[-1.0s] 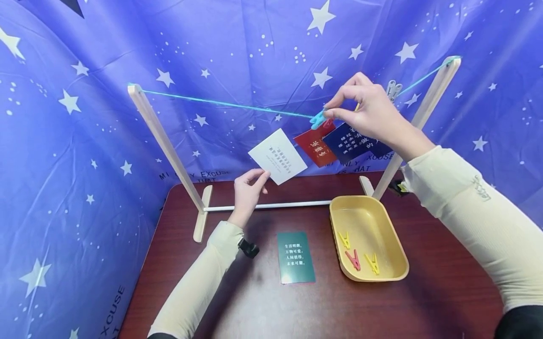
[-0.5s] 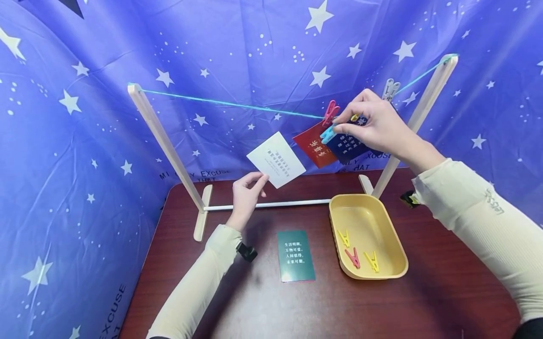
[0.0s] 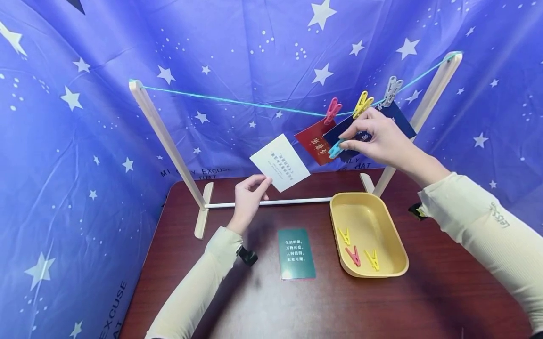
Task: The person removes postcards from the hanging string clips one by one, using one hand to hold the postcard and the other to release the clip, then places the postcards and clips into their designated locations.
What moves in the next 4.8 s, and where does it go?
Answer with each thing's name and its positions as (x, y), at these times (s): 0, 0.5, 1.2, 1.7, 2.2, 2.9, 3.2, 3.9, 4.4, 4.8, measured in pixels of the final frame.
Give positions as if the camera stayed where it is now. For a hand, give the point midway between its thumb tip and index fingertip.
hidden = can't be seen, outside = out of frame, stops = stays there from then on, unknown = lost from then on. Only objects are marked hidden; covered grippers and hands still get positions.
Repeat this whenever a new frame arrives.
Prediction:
white postcard: (280, 163) (288, 172) (290, 185) (294, 198) (294, 206) (298, 225) (296, 232) (293, 245) (295, 249) (294, 250)
light blue clothespin: (336, 149) (341, 161) (345, 174) (348, 180) (349, 190) (351, 206) (352, 213) (355, 225) (355, 230) (356, 233)
left hand: (278, 179) (285, 189) (286, 199) (287, 209) (287, 215) (289, 227) (288, 234) (287, 245) (288, 249) (286, 251)
right hand: (351, 145) (355, 155) (355, 170) (356, 177) (356, 186) (357, 200) (358, 206) (359, 219) (358, 223) (359, 226)

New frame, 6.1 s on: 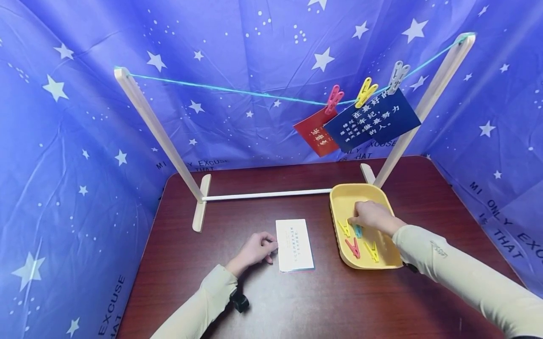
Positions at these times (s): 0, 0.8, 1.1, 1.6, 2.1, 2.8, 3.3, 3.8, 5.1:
left hand: (284, 246) (283, 247) (283, 245) (282, 236) (288, 218) (303, 186) (302, 154) (309, 143) (314, 142)
right hand: (360, 222) (362, 218) (365, 215) (361, 207) (359, 183) (356, 141) (351, 94) (347, 88) (343, 96)

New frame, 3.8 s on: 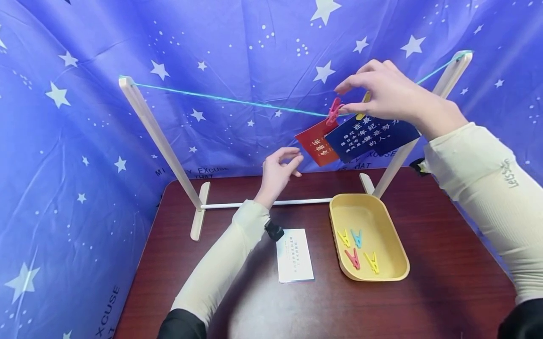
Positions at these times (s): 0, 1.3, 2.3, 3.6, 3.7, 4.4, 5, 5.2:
red postcard: (318, 145) (320, 149) (320, 149) (312, 151) (311, 151) (304, 157) (306, 168) (307, 171)
red clothespin: (333, 111) (333, 117) (334, 116) (339, 101) (340, 101) (346, 113) (350, 135) (350, 141)
left hand: (310, 153) (314, 152) (314, 153) (304, 159) (302, 159) (294, 166) (296, 176) (296, 180)
right hand: (348, 101) (344, 108) (353, 108) (361, 96) (362, 97) (366, 110) (370, 133) (369, 138)

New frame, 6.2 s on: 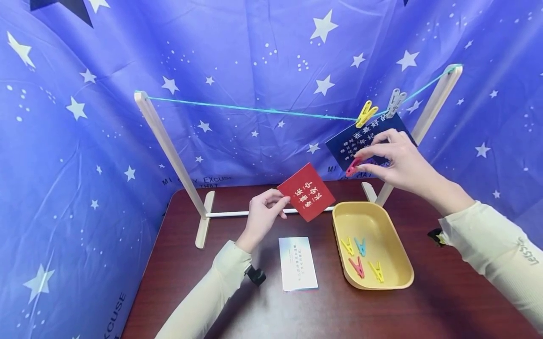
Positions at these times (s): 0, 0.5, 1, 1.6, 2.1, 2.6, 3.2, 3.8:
red postcard: (306, 192) (305, 205) (301, 220) (297, 237) (295, 248) (295, 256) (297, 260) (297, 262)
red clothespin: (354, 167) (357, 178) (358, 189) (361, 206) (363, 219) (366, 233) (368, 241) (372, 243)
left hand: (297, 200) (296, 209) (290, 219) (286, 229) (286, 237) (287, 245) (288, 251) (287, 249)
right hand: (368, 165) (369, 176) (369, 187) (369, 203) (370, 216) (372, 230) (372, 238) (377, 239)

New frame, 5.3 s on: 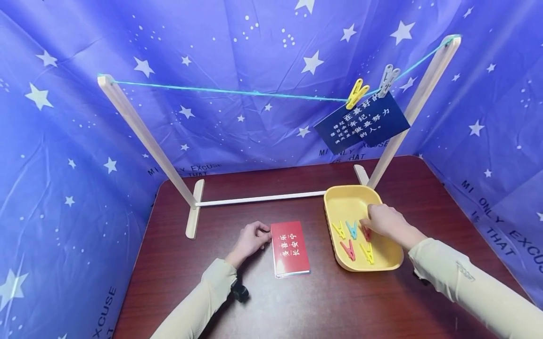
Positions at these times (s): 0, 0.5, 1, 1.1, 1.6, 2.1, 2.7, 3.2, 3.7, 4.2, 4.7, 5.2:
left hand: (277, 234) (280, 227) (281, 205) (281, 200) (296, 180) (315, 155) (328, 140) (331, 138) (332, 138) (330, 136) (328, 134) (322, 136)
right hand: (374, 223) (374, 218) (368, 200) (368, 195) (373, 159) (374, 116) (367, 84) (367, 87) (369, 87) (373, 88) (376, 90) (376, 85)

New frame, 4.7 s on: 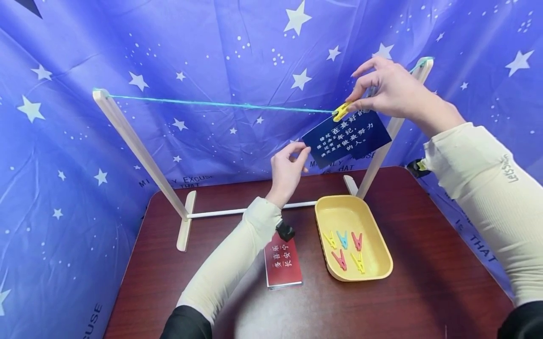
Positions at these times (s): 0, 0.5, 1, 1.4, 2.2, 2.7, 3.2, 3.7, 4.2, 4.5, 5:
blue postcard with small text: (325, 144) (320, 144) (313, 146) (304, 151) (290, 161) (286, 173) (283, 193) (281, 208) (277, 217) (275, 223) (278, 238)
yellow clothespin: (343, 111) (341, 107) (343, 101) (343, 103) (335, 139) (334, 160) (337, 175) (338, 187) (339, 195) (339, 200) (336, 209)
left hand: (317, 146) (311, 148) (303, 150) (295, 156) (281, 165) (274, 173) (271, 187) (270, 199) (265, 209) (263, 214) (267, 226)
right hand: (360, 105) (359, 100) (363, 95) (366, 100) (351, 137) (349, 159) (350, 173) (349, 184) (346, 193) (345, 196) (338, 203)

